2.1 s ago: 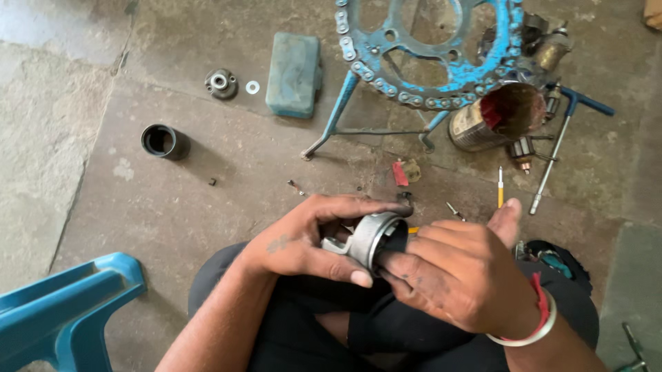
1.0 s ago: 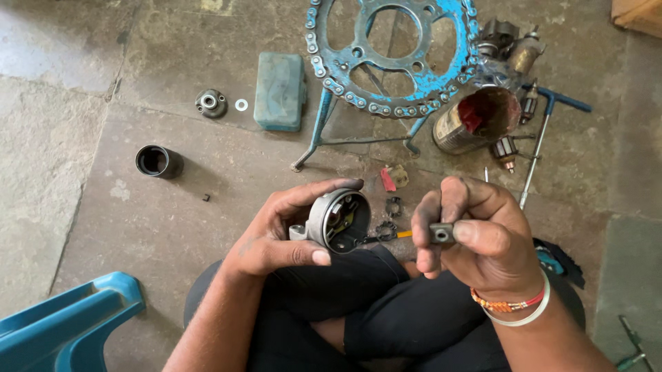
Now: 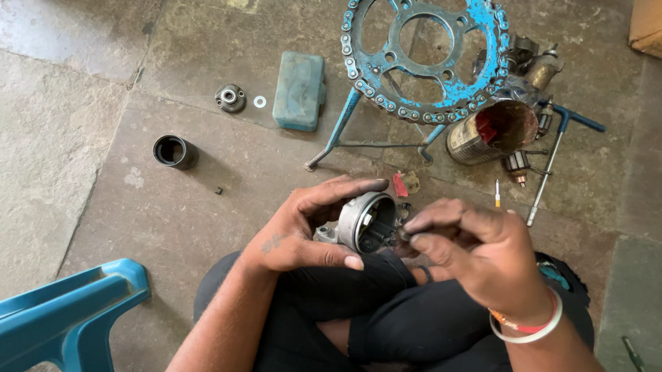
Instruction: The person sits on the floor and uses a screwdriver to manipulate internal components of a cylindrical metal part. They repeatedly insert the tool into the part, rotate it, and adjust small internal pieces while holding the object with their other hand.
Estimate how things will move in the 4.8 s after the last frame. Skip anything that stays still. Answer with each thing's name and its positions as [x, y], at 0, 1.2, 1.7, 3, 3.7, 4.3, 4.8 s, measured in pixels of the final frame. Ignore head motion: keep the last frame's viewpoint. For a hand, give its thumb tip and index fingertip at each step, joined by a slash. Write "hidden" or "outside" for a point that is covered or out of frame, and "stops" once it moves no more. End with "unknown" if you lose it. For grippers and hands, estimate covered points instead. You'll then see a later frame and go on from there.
small square block with hole: [405, 234] hidden hidden hidden hidden hidden [390, 220]
left hand: [356, 271]/[378, 186] [365, 279]/[391, 209] [367, 269]/[396, 208] [370, 262]/[390, 207] [389, 222]/[412, 235] [394, 227]/[414, 263] [372, 194]/[409, 210]
right hand: [420, 242]/[415, 226] [401, 269]/[404, 255] [395, 270]/[392, 253] [390, 263]/[388, 257] [415, 245]/[404, 242] [441, 234]/[431, 225] [402, 240]/[400, 216]

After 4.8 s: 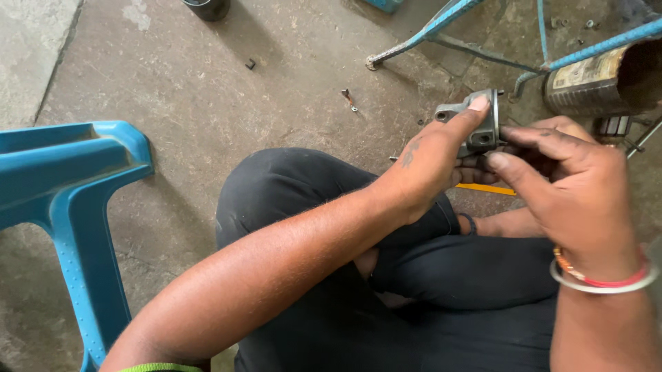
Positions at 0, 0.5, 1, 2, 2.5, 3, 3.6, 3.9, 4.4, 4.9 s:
small metal bolt: [395, 158] [395, 158] [395, 158] [395, 158] [395, 158] [402, 152] [513, 126] [529, 119] [550, 110] [528, 108]
left hand: [477, 100]/[506, 132] [479, 104]/[497, 137] [474, 115]/[501, 128] [464, 107]/[499, 102] [407, 52]/[436, 24] [370, 20]/[416, 36] [422, 41]/[448, 71] [449, 64]/[466, 92] [460, 86]/[496, 99] [451, 85]/[490, 98]
right hand: [498, 160]/[503, 134] [477, 150]/[496, 139] [479, 149]/[494, 142] [460, 165]/[485, 151] [511, 121]/[511, 110] [399, 156]/[400, 146] [514, 144]/[505, 128] [509, 134]/[498, 118] [548, 108]/[533, 99] [522, 112]/[526, 92]

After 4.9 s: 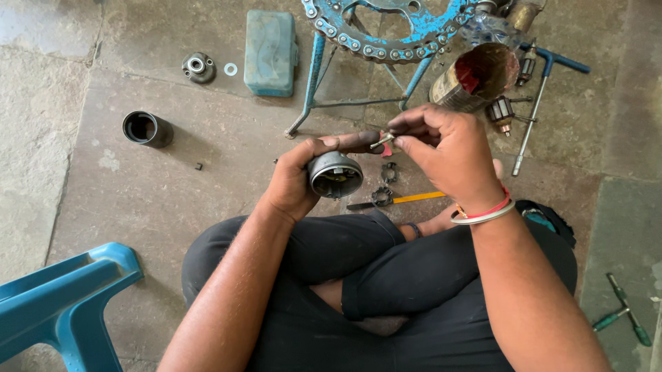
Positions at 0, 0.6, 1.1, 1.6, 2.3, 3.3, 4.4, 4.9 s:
small white plastic strip: hidden hidden hidden [378, 162] [381, 159] [344, 157] hidden hidden
left hand: [325, 140]/[370, 135] [310, 127]/[337, 127] [290, 110]/[322, 119] [280, 106]/[327, 120] [296, 110]/[346, 123] [320, 136]/[357, 131] [329, 158]/[359, 128] [330, 143]/[351, 131]
right hand: [397, 138]/[393, 123] [387, 155]/[380, 146] [349, 172]/[350, 170] [397, 157]/[394, 144] [388, 160]/[388, 146] [355, 169]/[353, 162] [363, 172]/[363, 156] [355, 178]/[339, 165]

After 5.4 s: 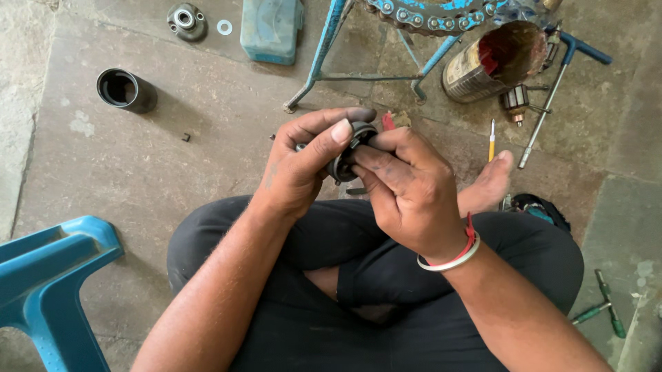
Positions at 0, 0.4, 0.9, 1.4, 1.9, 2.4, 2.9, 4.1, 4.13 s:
small metal bolt: hidden hidden hidden [361, 166] [345, 180] [337, 187] stops
left hand: [342, 129]/[362, 115] [341, 147]/[354, 124] [352, 140]/[385, 135] [350, 143]/[378, 133] [264, 88]/[332, 114] [259, 73]/[297, 86] [247, 70]/[284, 82] [261, 80]/[293, 93] [261, 80]/[291, 94]
right hand: [361, 165]/[355, 151] [352, 180]/[353, 164] [365, 185]/[373, 168] [379, 157]/[388, 146] [375, 172]/[379, 164] [390, 178]/[390, 174] [541, 171]/[546, 168] [485, 231]/[490, 229] [489, 232]/[494, 230]

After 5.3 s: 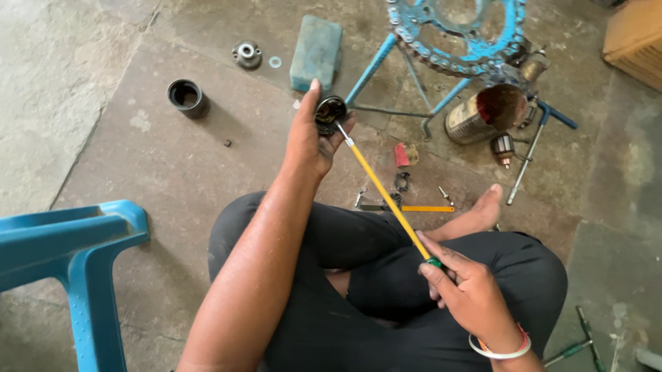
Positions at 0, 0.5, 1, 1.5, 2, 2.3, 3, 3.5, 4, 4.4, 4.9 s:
long yellow screwdriver with green handle: [398, 214] [394, 207] [402, 210] [398, 213] [407, 211] [431, 197] [446, 171] [445, 172] [436, 175] [418, 177] [441, 182]
left hand: [312, 85]/[327, 95] [310, 79]/[326, 90] [321, 81]/[330, 93] [318, 83]/[327, 93] [322, 95]/[333, 104] [328, 98]/[340, 113] [338, 100]/[340, 121] [343, 96]/[345, 120] [347, 104]/[346, 122] [349, 121]/[340, 128] [355, 141]/[334, 122]
right hand: [424, 269]/[420, 235] [422, 263]/[419, 228] [446, 246]/[418, 242] [443, 248]/[427, 241] [457, 245]/[437, 236] [460, 230]/[469, 195] [449, 171]/[456, 160] [440, 161]/[445, 156] [423, 174]/[429, 166] [406, 178]/[411, 174] [438, 182]/[439, 174]

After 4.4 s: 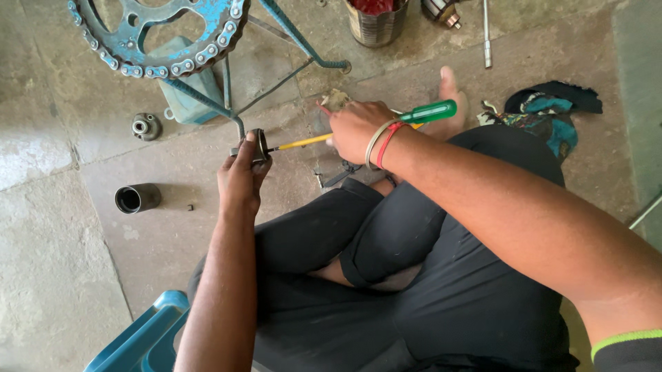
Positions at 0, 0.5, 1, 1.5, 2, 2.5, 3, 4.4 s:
long yellow screwdriver with green handle: [352, 131] [373, 120] [358, 126] [356, 129] [360, 130] [359, 130] [366, 129] [325, 135]
left hand: [249, 137]/[256, 141] [272, 146]/[248, 140] [229, 133]/[257, 147] [240, 131]/[263, 147] [249, 132]/[267, 149] [246, 133]/[265, 149] [254, 134]/[269, 145] [200, 127]/[222, 140]
right hand: [338, 143]/[344, 133] [369, 124]/[367, 113] [344, 137]/[350, 125] [341, 137]/[346, 123] [344, 137]/[355, 128] [340, 138]/[349, 132] [340, 133]/[354, 135] [305, 143]/[308, 144]

